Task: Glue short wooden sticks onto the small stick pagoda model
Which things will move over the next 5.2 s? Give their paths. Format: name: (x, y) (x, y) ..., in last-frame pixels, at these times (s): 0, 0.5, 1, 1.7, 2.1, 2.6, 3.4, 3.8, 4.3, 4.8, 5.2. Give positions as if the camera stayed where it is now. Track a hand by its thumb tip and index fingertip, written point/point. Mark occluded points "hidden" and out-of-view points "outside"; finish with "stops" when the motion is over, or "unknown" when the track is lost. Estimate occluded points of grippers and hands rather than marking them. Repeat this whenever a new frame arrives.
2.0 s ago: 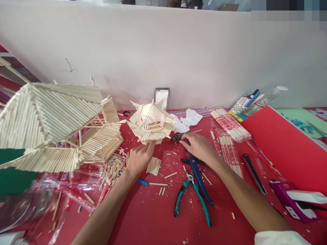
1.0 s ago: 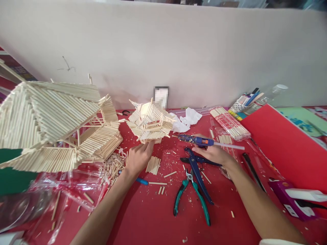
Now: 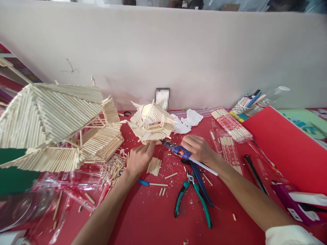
blue hot glue gun: (181, 152) (179, 150) (182, 147) (187, 144) (187, 135) (184, 137) stops
right hand: (183, 146)/(184, 151) (181, 146)/(183, 151) (177, 151)/(179, 149) (183, 148)/(183, 147) (186, 144)/(189, 144) (176, 152)/(177, 150) (168, 147)/(167, 148) (168, 143)/(168, 143) (166, 142)/(166, 141) (164, 142)/(165, 139) (162, 143)/(164, 140)

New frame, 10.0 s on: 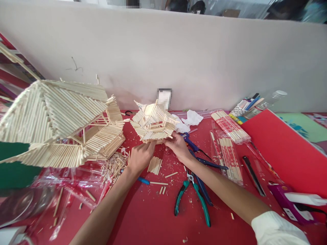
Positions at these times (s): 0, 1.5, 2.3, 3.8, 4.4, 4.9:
blue hot glue gun: (186, 137) (186, 137) (186, 137) (191, 135) (193, 148) (183, 151)
right hand: (162, 141)/(164, 137) (160, 142)/(161, 136) (160, 141)/(162, 137) (193, 144)/(190, 138) (187, 152)/(189, 152) (178, 153)/(183, 151)

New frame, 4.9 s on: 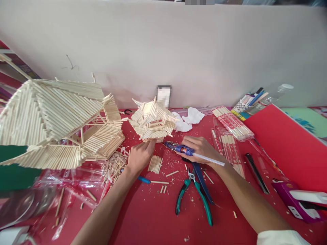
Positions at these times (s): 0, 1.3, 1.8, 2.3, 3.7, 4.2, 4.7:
blue hot glue gun: (184, 150) (185, 148) (185, 149) (185, 149) (192, 139) (189, 134) (190, 136)
right hand: (178, 151)/(183, 150) (179, 150)/(185, 149) (179, 150)/(185, 151) (180, 150)/(186, 150) (189, 151)/(188, 148) (192, 140)/(195, 139) (174, 172)/(175, 174)

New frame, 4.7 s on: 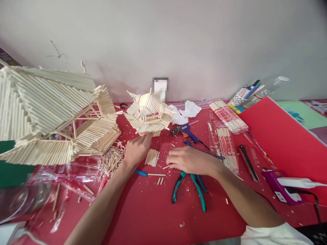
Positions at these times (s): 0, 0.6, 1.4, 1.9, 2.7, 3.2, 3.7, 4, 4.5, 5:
short wooden stick: (159, 181) (159, 158) (160, 134) (159, 134) hidden hidden hidden hidden hidden hidden
right hand: (171, 164)/(171, 167) (157, 180)/(158, 183) (159, 134)/(162, 133) (159, 133)/(160, 131) (159, 133)/(159, 132) (160, 134)/(161, 132) (158, 137)/(163, 135) (161, 134)/(159, 133) (165, 135)/(161, 134) (164, 134)/(158, 134)

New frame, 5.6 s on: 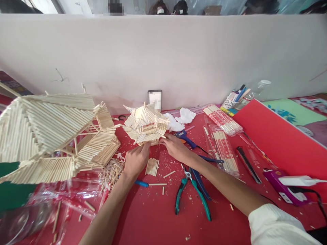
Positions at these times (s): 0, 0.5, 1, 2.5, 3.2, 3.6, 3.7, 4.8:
left hand: (145, 148)/(150, 145) (143, 149)/(149, 145) (144, 148)/(149, 145) (144, 148)/(149, 146) (145, 148)/(149, 145) (150, 158)/(155, 159) (152, 160)/(156, 162) (145, 152)/(145, 151)

